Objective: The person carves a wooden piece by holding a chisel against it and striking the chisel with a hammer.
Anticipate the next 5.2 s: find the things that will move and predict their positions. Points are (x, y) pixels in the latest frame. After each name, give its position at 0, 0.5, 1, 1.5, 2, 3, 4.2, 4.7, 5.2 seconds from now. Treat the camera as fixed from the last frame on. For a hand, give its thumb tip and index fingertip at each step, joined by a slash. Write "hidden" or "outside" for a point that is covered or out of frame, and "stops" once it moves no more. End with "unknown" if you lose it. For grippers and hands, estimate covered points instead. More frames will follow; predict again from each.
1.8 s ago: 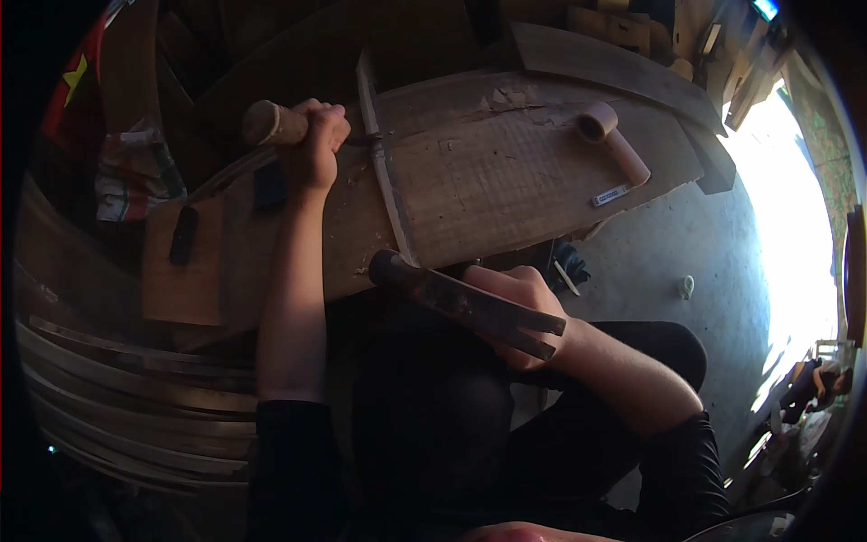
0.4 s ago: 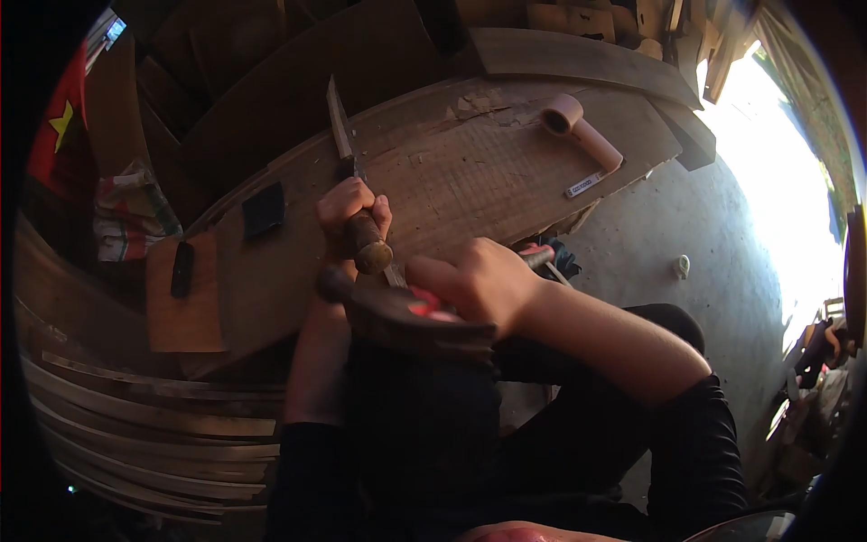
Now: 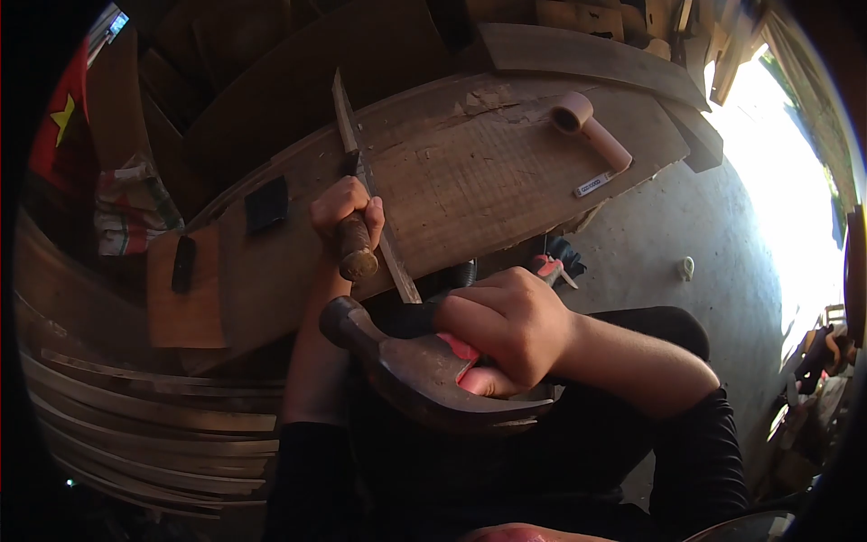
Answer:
wooden-handled chisel: (352, 224) (297, 208) (276, 182) (310, 162) (342, 209) (367, 222) (369, 234) (367, 232) (354, 225)
claw hammer with red-black handle: (458, 352) (448, 341) (452, 345) (449, 343) (419, 328) (437, 301) (435, 308) (433, 303) (434, 311)
left hand: (379, 195)/(363, 210) (310, 174)/(304, 196) (298, 158)/(288, 182) (345, 152)/(333, 174) (371, 186)/(354, 203) (394, 210)/(381, 221) (401, 218)/(384, 230) (399, 235)/(380, 251) (375, 210)/(362, 229)
right hand: (443, 391)/(460, 329) (436, 376)/(452, 321) (434, 375)/(453, 328) (433, 377)/(450, 322) (393, 349)/(424, 298) (421, 321)/(446, 295) (417, 336)/(431, 298) stops

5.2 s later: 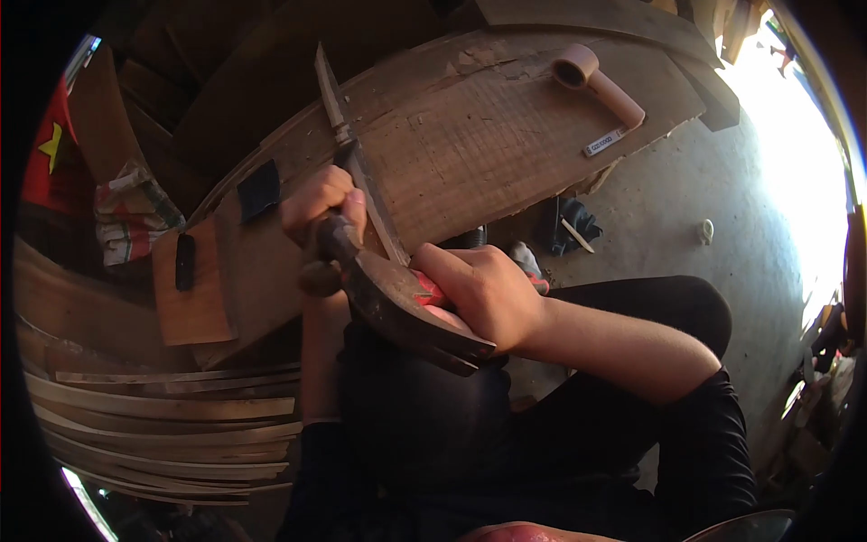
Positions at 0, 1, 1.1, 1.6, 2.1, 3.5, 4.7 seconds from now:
wooden-handled chisel: (335, 206) (285, 131) (282, 120) (284, 123) (272, 135) (267, 123) (271, 95)
claw hammer with red-black handle: (425, 295) (462, 42) (292, 77) (248, 73) (478, 15) (509, 230) (478, 247)
left hand: (356, 187)/(344, 209) (317, 112)/(313, 129) (318, 109)/(317, 123) (315, 105)/(313, 128) (313, 121)/(307, 139) (284, 91)/(274, 125) (295, 89)/(294, 110)
right hand: (406, 322)/(422, 279) (319, 60)/(343, 106) (228, 164)/(267, 92) (198, 64)/(350, 98) (346, 4)/(486, 142) (490, 222)/(491, 242) (457, 257)/(470, 270)

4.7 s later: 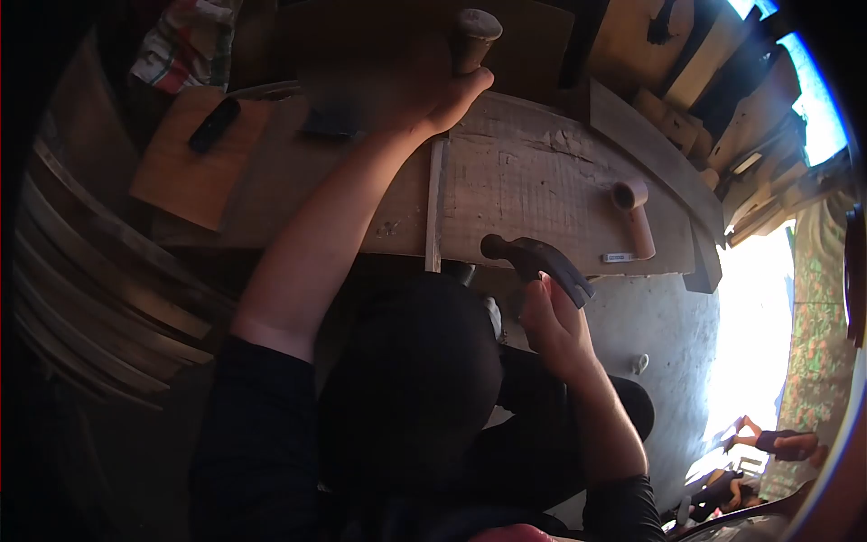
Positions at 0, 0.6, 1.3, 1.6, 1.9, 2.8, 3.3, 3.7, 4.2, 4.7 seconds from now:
wooden-handled chisel: (465, 61) (470, 62) (462, 64) (467, 72) (436, 67) (418, 74) (394, 132) (444, 134) (461, 140) (431, 188)
claw hammer with red-black handle: (545, 282) (591, 229) (686, 115) (753, 156) (611, 86) (576, 262) (574, 269) (685, 246) (709, 304) (550, 271)
left hand: (486, 76)/(468, 87) (493, 74)/(479, 83) (486, 73)/(468, 85) (495, 80)/(478, 91) (475, 76)/(467, 88) (460, 62)/(432, 74) (457, 134)/(436, 145) (492, 137)/(479, 142) (496, 143)/(470, 151) (475, 182)/(450, 189)
right hand: (532, 281)/(521, 295) (582, 227)/(559, 233) (618, 20)/(618, 51) (725, 21)/(715, 61) (588, 73)/(582, 126) (572, 252)/(554, 289) (566, 257)/(554, 290) (703, 249)/(637, 264) (584, 258)/(581, 240) (528, 275)/(517, 270)

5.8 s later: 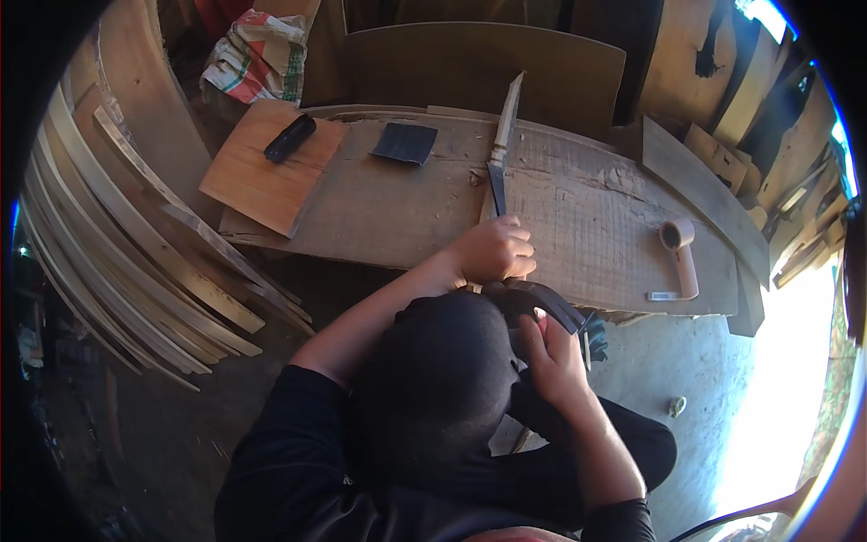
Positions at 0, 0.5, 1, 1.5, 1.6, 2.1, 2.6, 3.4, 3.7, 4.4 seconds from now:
wooden-handled chisel: (501, 225) (543, 226) (557, 226) (557, 226) (557, 226) (557, 226) (557, 226) (557, 226) (557, 226) (506, 110)
left hand: (520, 276)/(514, 269) (544, 243)/(546, 242) (496, 166)/(496, 161) (499, 166)/(498, 161) (500, 167)/(499, 162) (500, 163)/(500, 165) (507, 158)/(510, 157) (539, 172)/(539, 166) (555, 200)/(571, 190) (558, 117)/(554, 110)

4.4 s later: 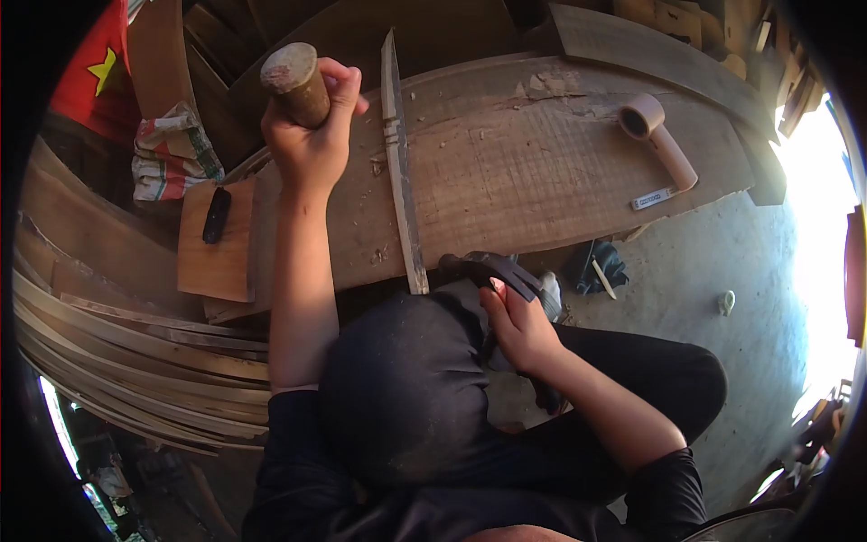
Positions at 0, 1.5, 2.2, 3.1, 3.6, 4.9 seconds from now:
wooden-handled chisel: (310, 106) (351, 125) (338, 91) (322, 108) (346, 107) (329, 87)
claw hammer with red-black handle: (499, 287) (503, 279) (294, 69) (436, 86) (556, 283) (546, 291)
left hand: (361, 75)/(351, 71) (366, 96)/(361, 114) (361, 94)/(356, 106) (342, 104)/(342, 118) (323, 28)/(318, 44) (343, 45)/(342, 63)
right hand: (485, 292)/(488, 294) (488, 286)/(491, 302) (247, 71)/(333, 65) (416, 46)/(445, 198) (567, 282)/(552, 319) (548, 291)/(541, 323)

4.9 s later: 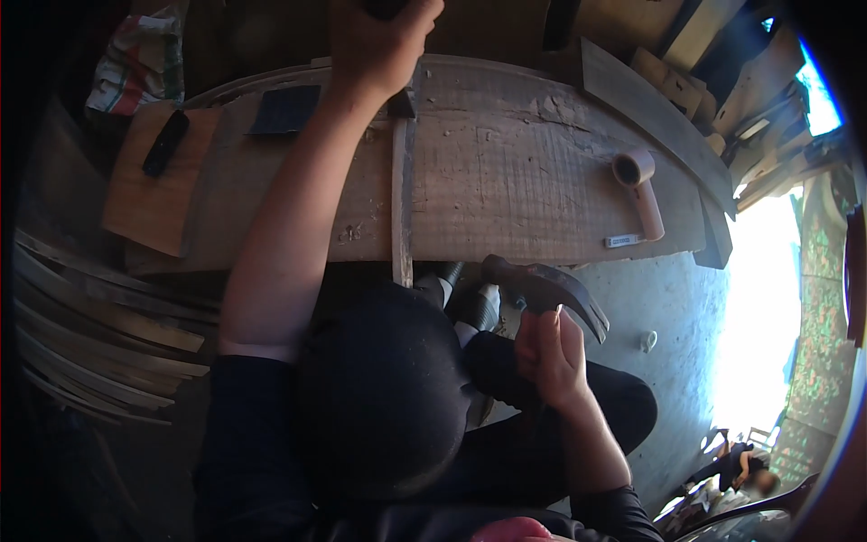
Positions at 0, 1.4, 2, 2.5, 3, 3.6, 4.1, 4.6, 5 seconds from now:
wooden-handled chisel: (390, 27) (407, 38) (343, 60) (365, 45) (382, 50) (409, 85) (401, 92) (400, 48) (398, 15)
claw hammer with red-black handle: (545, 309) (523, 315) (515, 314) (542, 302) (527, 302) (523, 303) (521, 304) (584, 220) (675, 64)
left hand: outside/(426, 8) (458, 34)/(433, 49) (372, 40)/(371, 40) (394, 17)/(387, 20) (411, 10)/(397, 15) outside outside unknown
right hand: (554, 311)/(527, 338) (528, 319)/(506, 345) (519, 318)/(505, 344) (553, 306)/(526, 337) (533, 305)/(514, 333) (529, 306)/(510, 335) (523, 303)/(508, 338) unknown

